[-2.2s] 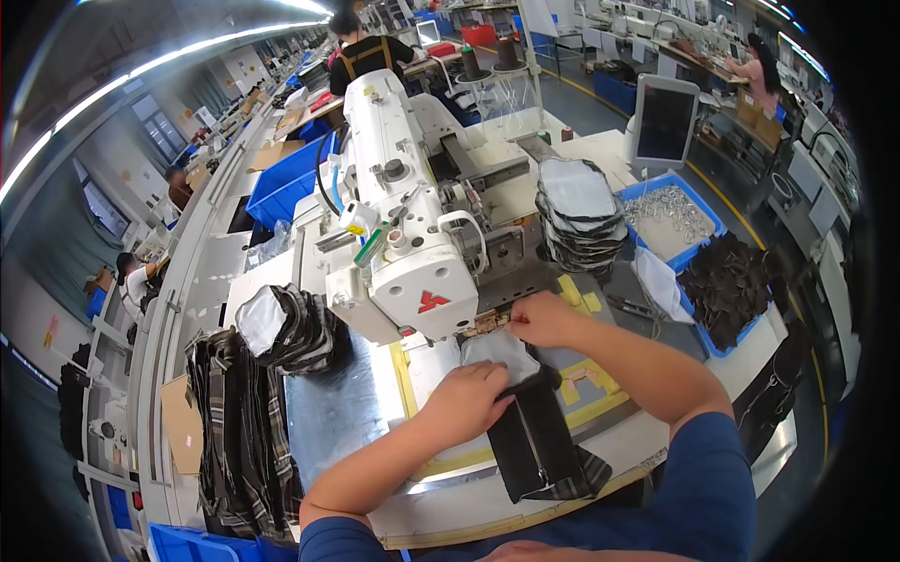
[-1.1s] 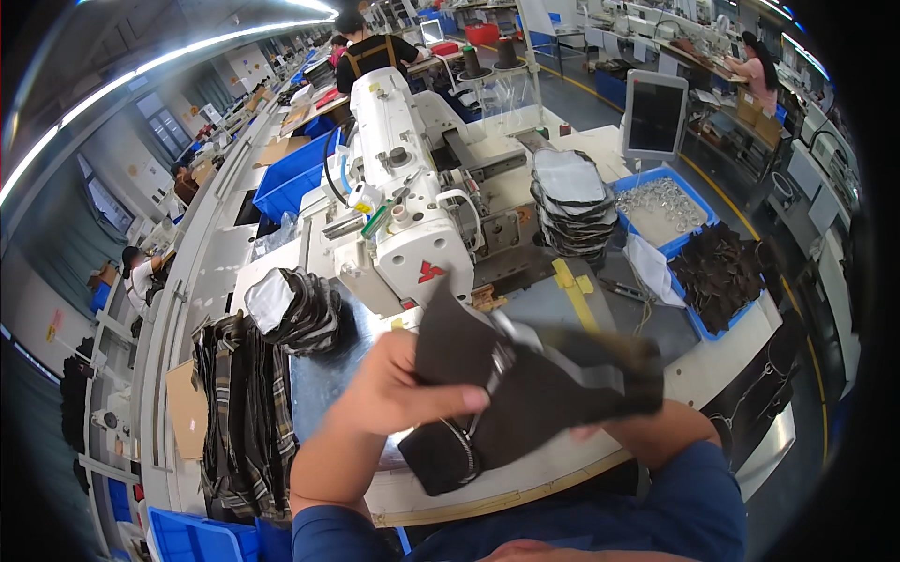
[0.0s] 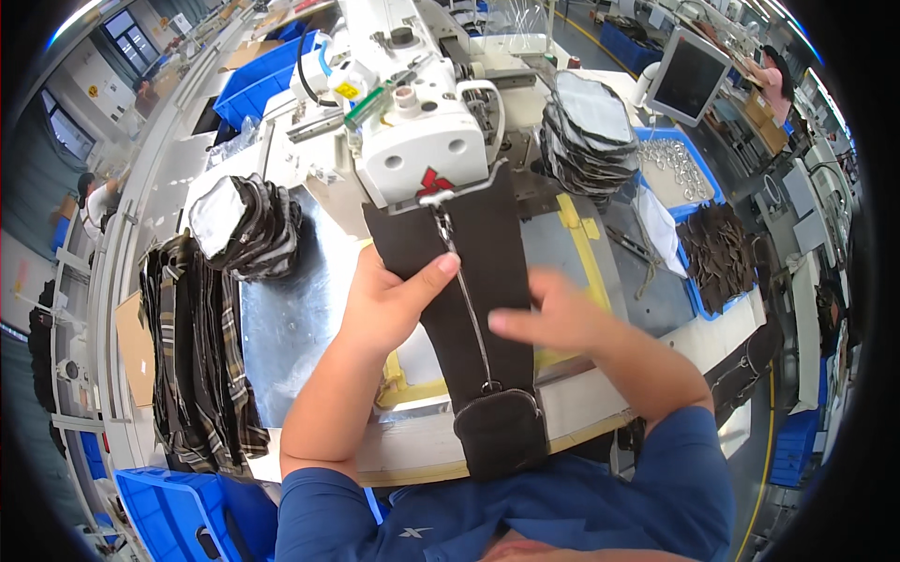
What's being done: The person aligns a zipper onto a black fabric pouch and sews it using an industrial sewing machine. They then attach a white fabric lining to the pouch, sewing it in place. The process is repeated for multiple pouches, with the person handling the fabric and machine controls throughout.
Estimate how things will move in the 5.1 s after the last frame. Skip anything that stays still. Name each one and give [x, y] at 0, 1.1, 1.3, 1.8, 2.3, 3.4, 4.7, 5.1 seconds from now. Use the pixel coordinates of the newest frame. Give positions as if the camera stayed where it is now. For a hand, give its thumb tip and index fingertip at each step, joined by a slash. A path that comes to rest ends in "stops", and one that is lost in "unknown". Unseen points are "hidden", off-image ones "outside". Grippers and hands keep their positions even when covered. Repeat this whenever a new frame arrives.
black zippered pouch panel with plaid lining: [471, 320] [512, 325] [505, 329] [500, 334] [494, 342] [495, 361] [488, 353] [485, 353]
left hand: [453, 261]/[453, 239] [488, 354]/[506, 318] [489, 342]/[490, 315] [469, 350]/[492, 345] [467, 359]/[487, 359] [481, 372]/[492, 386] [457, 361]/[467, 344] [454, 349]/[456, 340]
right hand: [490, 322]/[476, 291] [518, 338]/[507, 276] [502, 311]/[494, 255] [492, 333]/[473, 273] [480, 323]/[466, 278] [513, 344]/[513, 334] [517, 362]/[511, 346] [515, 360]/[510, 343]

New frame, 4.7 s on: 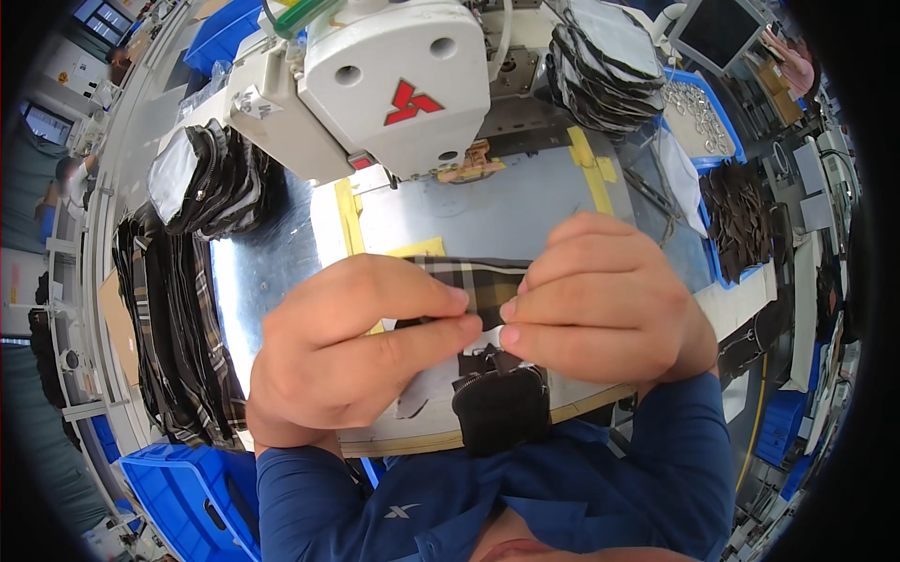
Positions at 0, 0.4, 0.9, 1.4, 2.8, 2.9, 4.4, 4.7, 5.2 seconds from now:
black zippered pouch panel with plaid lining: [489, 337] [485, 336] [491, 345] [492, 326] [487, 343] [486, 341] [506, 307] [504, 298] [505, 299]
left hand: [449, 346]/[461, 326] [445, 327]/[447, 320] [464, 330]/[471, 320] [486, 294]/[469, 230] [498, 274]/[491, 253] [497, 267]/[486, 248] [500, 286]/[477, 199] [501, 289]/[480, 204] [497, 297]/[478, 211]
right hand: [526, 348]/[520, 330] [524, 344]/[518, 326] [522, 350]/[509, 331] [498, 256]/[497, 229] [503, 279]/[506, 263] [499, 271]/[501, 250] [501, 204]/[524, 206] [505, 211]/[521, 191] [492, 264]/[492, 217]

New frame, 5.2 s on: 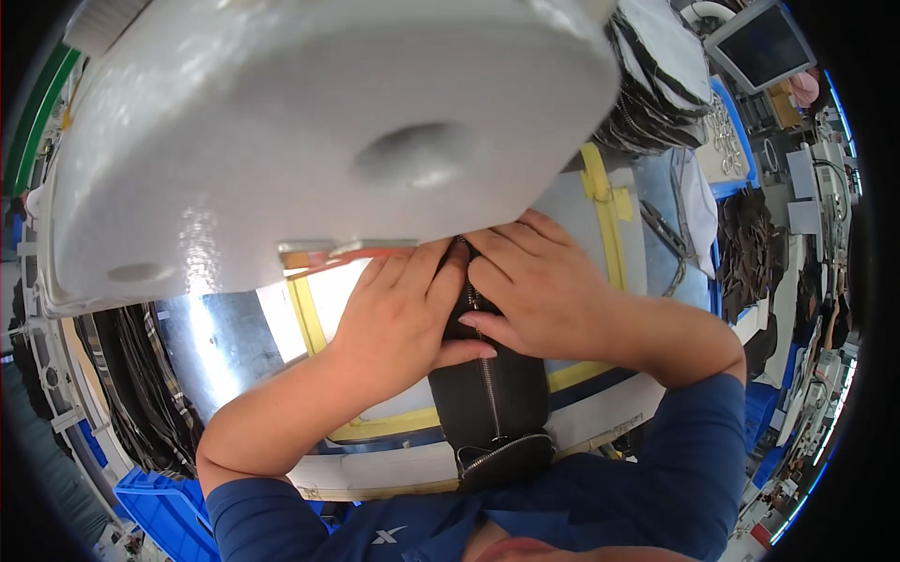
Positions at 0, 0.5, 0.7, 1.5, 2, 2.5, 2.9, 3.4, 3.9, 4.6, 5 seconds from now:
small dark fabric tab: hidden hidden hidden hidden hidden [718, 212] [515, 212] [470, 247] [468, 252] [460, 231] [460, 233]
left hand: [478, 353]/[458, 253] [479, 349]/[462, 248] [481, 347]/[459, 249] [473, 352]/[451, 247] [461, 342]/[453, 245] [466, 340]/[462, 243] [478, 345]/[471, 267] [486, 350]/[481, 286] [485, 350]/[483, 288] [471, 334]/[456, 255] [464, 333]/[453, 254]
right hand: [474, 319]/[476, 262] [481, 320]/[476, 259] [484, 319]/[477, 259] [476, 320]/[478, 263] [707, 198]/[709, 196] [717, 210]/[724, 213] [542, 217]/[534, 202] [495, 259]/[484, 242] [493, 259]/[483, 245] [486, 262]/[481, 246] [487, 265]/[485, 251]

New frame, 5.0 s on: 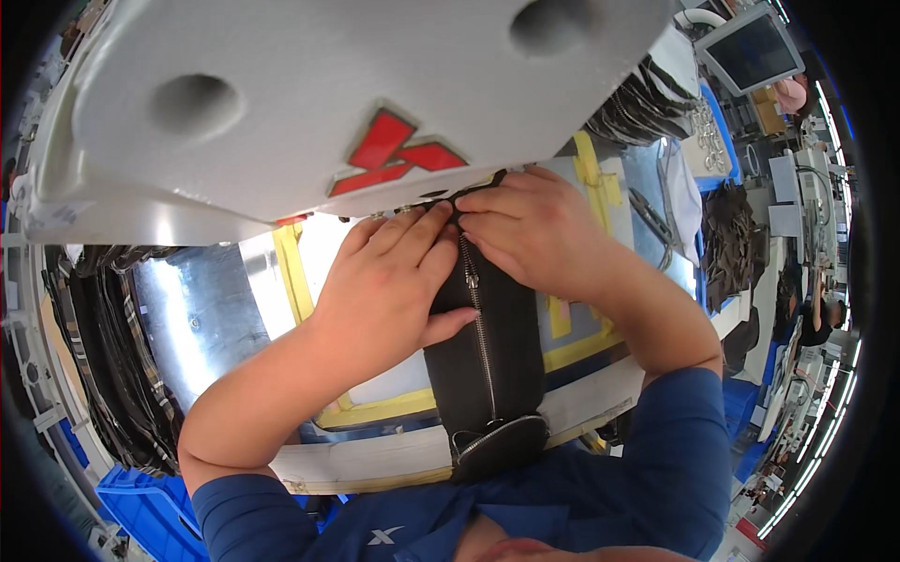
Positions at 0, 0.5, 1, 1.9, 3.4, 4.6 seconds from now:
black zippered pouch panel with plaid lining: [484, 344] [461, 345] [450, 350] [451, 351] [482, 336] [483, 342]
small dark fabric tab: [454, 211] [423, 207] [413, 218] [411, 215] [460, 226] [455, 223]
silver metal D-ring: hidden hidden hidden hidden [519, 241] [454, 216]
left hand: [457, 312]/[447, 230] [438, 304]/[414, 234] [435, 309]/[407, 234] [433, 312]/[403, 237] [461, 308]/[464, 243] [465, 319]/[459, 233]
right hand: [481, 243]/[479, 229] [450, 241]/[445, 221] [442, 253]/[436, 233] [439, 256]/[438, 234] [550, 230]/[547, 213] [473, 215]/[476, 205]

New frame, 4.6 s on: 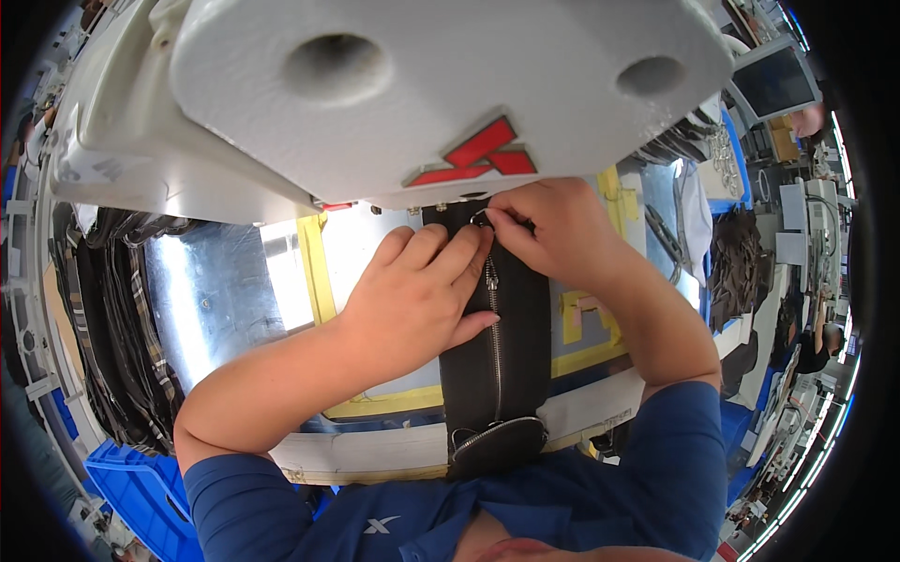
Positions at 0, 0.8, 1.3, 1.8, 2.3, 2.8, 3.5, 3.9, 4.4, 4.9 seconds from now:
black zippered pouch panel with plaid lining: [496, 344] [496, 343] [496, 341] [471, 343] [467, 344] [466, 343] [466, 346] [466, 348] [468, 356] [461, 350]
small dark fabric tab: [480, 225] [484, 208] [481, 205] hidden hidden hidden hidden hidden hidden hidden
left hand: [480, 321]/[483, 235] [480, 316]/[480, 222] [475, 307]/[472, 223] [454, 290]/[434, 214] [456, 287]/[433, 221] [449, 296]/[434, 218] [463, 311]/[437, 213] [466, 320]/[434, 212] unknown
right hand: [498, 219]/[502, 210] [512, 230]/[496, 207] [507, 227]/[493, 203] [480, 219]/[463, 199] [475, 231]/[468, 215] [477, 234]/[470, 218] [458, 265]/[465, 210] [457, 290]/[462, 208] [452, 285]/[463, 207] [450, 277]/[461, 198]

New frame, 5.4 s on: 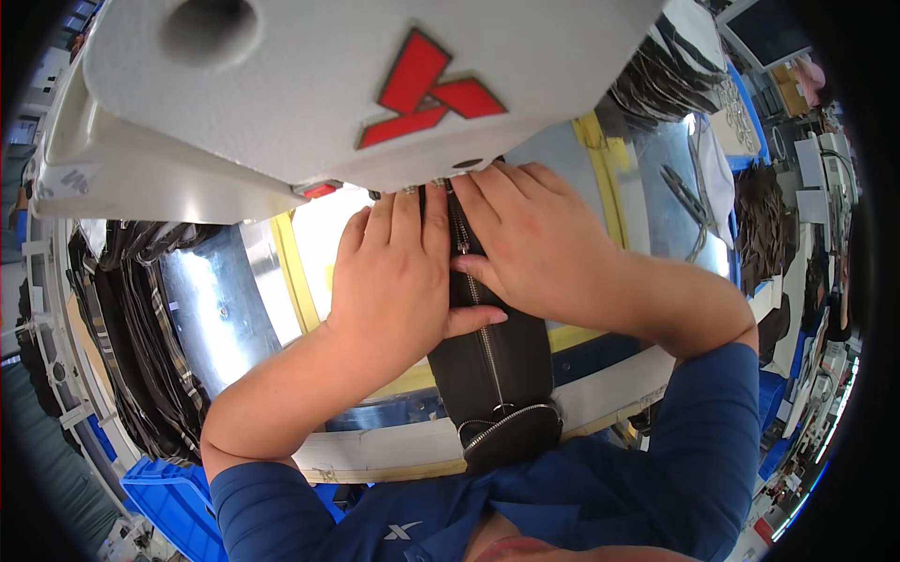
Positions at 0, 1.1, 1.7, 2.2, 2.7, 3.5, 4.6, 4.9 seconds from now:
black zippered pouch panel with plaid lining: [485, 334] [480, 336] [480, 316] [486, 329] [497, 405] stops
white-lined pouch end piece: [696, 35] [696, 35] [696, 35] [714, 31] [468, 315] [470, 321] [473, 338] [472, 339]
left hand: [486, 314]/[428, 181] [482, 315]/[429, 181] [479, 312]/[425, 179] [478, 317]/[432, 201] [429, 272]/[418, 243] [417, 294]/[425, 289] [442, 317]/[445, 298] [440, 305]/[442, 295]
right hand: [465, 262]/[465, 185] [463, 258]/[461, 186] [538, 207]/[543, 187] [717, 140]/[718, 124] [494, 263]/[514, 245] [501, 280]/[502, 273] [508, 323]/[495, 305] [497, 301]/[488, 293]

